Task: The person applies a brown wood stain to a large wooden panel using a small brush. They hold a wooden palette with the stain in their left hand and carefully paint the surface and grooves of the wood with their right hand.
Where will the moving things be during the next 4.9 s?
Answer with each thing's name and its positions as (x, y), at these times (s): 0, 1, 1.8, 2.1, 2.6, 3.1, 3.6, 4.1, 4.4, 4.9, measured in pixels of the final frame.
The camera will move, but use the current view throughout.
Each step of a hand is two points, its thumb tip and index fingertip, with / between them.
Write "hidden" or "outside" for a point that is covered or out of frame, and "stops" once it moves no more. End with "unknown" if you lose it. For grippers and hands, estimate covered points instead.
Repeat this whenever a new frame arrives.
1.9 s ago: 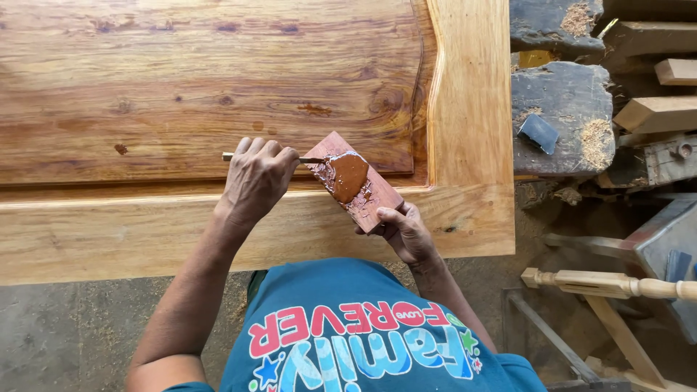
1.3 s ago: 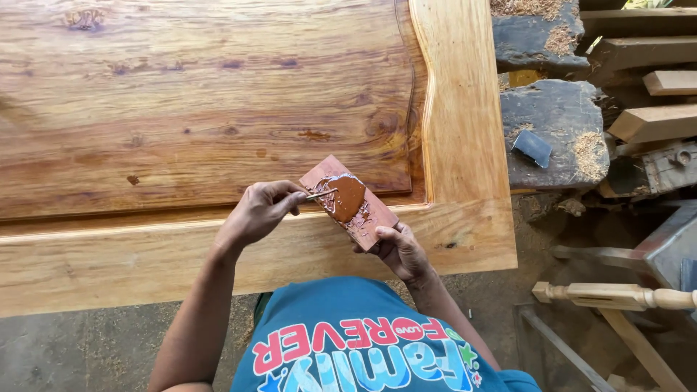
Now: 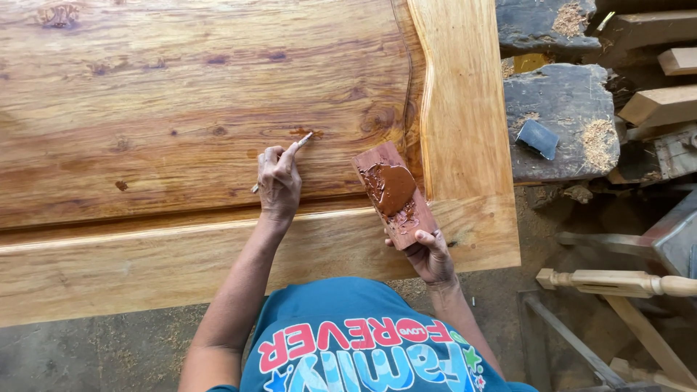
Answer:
left hand: (291, 155)/(298, 144) (287, 153)/(297, 144) (288, 150)/(300, 141) (276, 151)/(287, 141) (287, 153)/(299, 143) (287, 148)/(296, 139) (285, 152)/(297, 141) (293, 152)/(304, 142) (281, 151)/(291, 140) (291, 156)/(303, 147)

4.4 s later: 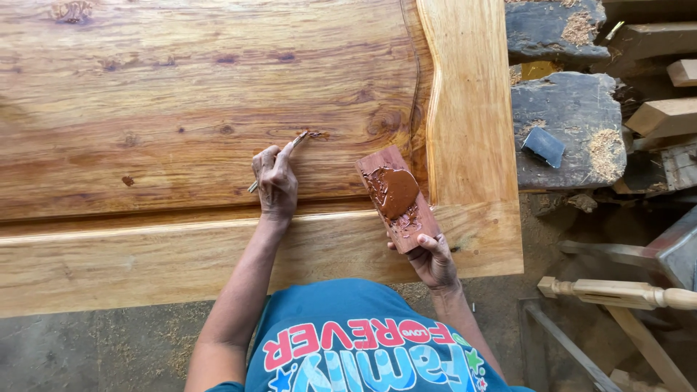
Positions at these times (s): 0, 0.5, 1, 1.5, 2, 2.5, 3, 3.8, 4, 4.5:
thin wooden applicator stick: (279, 161) (289, 163) (289, 159) (284, 158) (290, 161) (289, 161) (278, 147) (276, 137) (272, 137) (280, 137)
left hand: (284, 154)/(295, 143) (295, 159)/(307, 150) (296, 155)/(309, 145) (288, 151)/(301, 141) (297, 156)/(310, 149) (295, 157)/(309, 149) (287, 147)/(303, 142) (285, 137)/(300, 137) (281, 136)/(295, 136) (290, 136)/(305, 136)

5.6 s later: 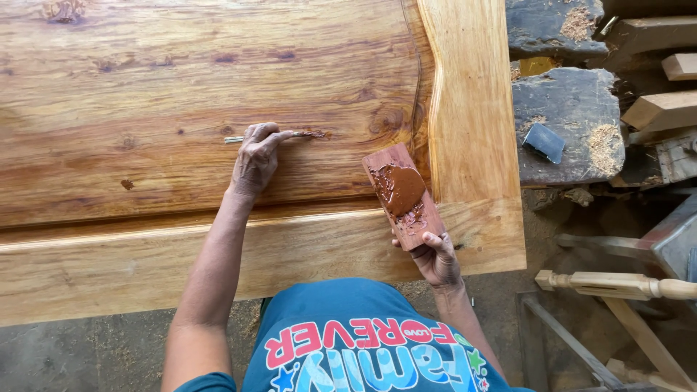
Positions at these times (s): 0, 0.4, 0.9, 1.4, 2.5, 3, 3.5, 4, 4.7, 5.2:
thin wooden applicator stick: (269, 137) (266, 138) (262, 138) (263, 136) (273, 178) (290, 181) (257, 174) (219, 149) (252, 117) (271, 122)
reddish wooden palette with brown stain: (403, 196) (403, 197) (403, 196) (404, 196) (401, 197) (385, 215) (383, 216) (413, 227) (431, 276) (427, 267)
left hand: (277, 136)/(292, 134) (276, 137)/(289, 135) (270, 137)/(285, 135) (272, 136)/(287, 134) (271, 180)/(279, 167) (287, 184)/(293, 170) (265, 179)/(264, 163) (240, 144)/(239, 134) (275, 117)/(278, 112) (293, 122)/(298, 121)
right hand: (424, 235)/(423, 209) (425, 236)/(422, 210) (424, 235)/(422, 209) (425, 235)/(424, 209) (422, 234)/(418, 207) (401, 252)/(402, 242) (409, 257)/(396, 236) (420, 276)/(430, 226) (413, 332)/(429, 294) (420, 320)/(429, 291)

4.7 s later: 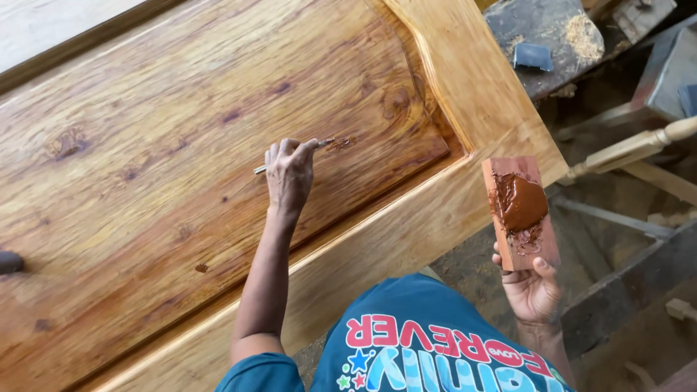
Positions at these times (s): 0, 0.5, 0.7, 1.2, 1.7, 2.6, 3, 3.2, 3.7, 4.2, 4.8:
thin wooden applicator stick: (294, 156) (306, 153) (314, 151) (324, 147) (338, 138) (378, 168) (400, 168) (403, 170) (391, 174) (331, 144) (339, 141)
reddish wooden palette with brown stain: (521, 212) (506, 208) (507, 209) (505, 209) (484, 208) (468, 203) (469, 206) (473, 207) (469, 208) (464, 204) (483, 205)
left hand: (313, 146)/(314, 140) (324, 144)/(328, 140) (330, 144)/(336, 140) (337, 140)/(342, 138) (354, 132)/(358, 129) (395, 167)/(403, 162) (420, 173)/(430, 175) (422, 176)/(431, 179) (396, 178)/(408, 172) (347, 138)/(348, 137) (355, 132)/(357, 133)
right hand: (534, 264)/(525, 228) (527, 253)/(518, 227) (527, 253)/(520, 229) (522, 252)/(519, 226) (498, 249)/(497, 221) (482, 247)/(480, 227) (485, 247)/(485, 236) (487, 245)/(488, 236) (486, 243)/(483, 230) (481, 242)/(477, 221) (499, 241)/(497, 218)

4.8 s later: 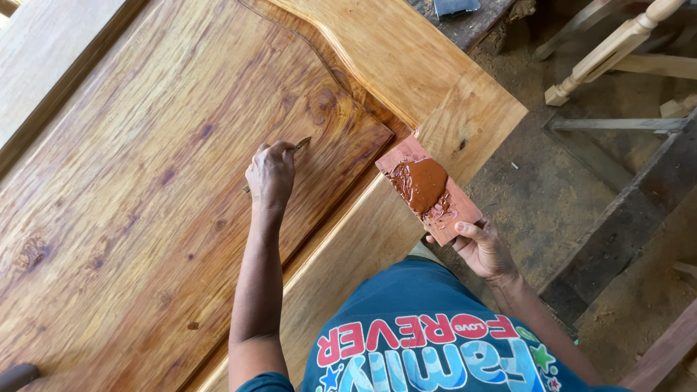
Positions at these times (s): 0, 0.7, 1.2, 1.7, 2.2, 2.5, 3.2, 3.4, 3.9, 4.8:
thin wooden applicator stick: (278, 164) (268, 167) (275, 154) (270, 161) (263, 171) stops
left hand: (290, 150)/(293, 150) (282, 155)/(287, 153) (291, 144)/(296, 142) (285, 153)/(290, 152) (276, 162)/(282, 162) (279, 159)/(285, 159) (281, 157)/(286, 157) (285, 160)/(289, 159) (283, 162)/(287, 159) (279, 164)/(286, 157)

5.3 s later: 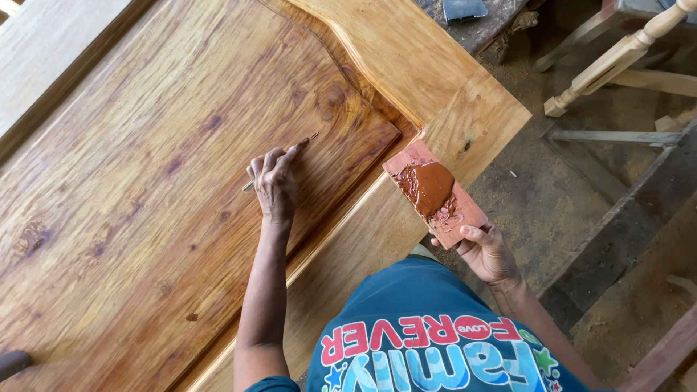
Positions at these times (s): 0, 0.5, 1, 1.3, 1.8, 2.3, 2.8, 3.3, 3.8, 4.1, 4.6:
thin wooden applicator stick: (277, 164) (275, 162) (285, 161) (286, 160) (273, 165) (276, 169) (274, 172) (259, 173) (257, 187) (261, 185) (253, 188)
left hand: (287, 157)/(297, 149) (285, 155)/(295, 149) (299, 155)/(307, 146) (296, 155)/(306, 147) (281, 159)/(291, 151) (289, 164)/(297, 153) (286, 170)/(295, 158) (265, 166)/(273, 157) (264, 173)/(267, 167) (269, 173)/(270, 166) (255, 177)/(257, 168)

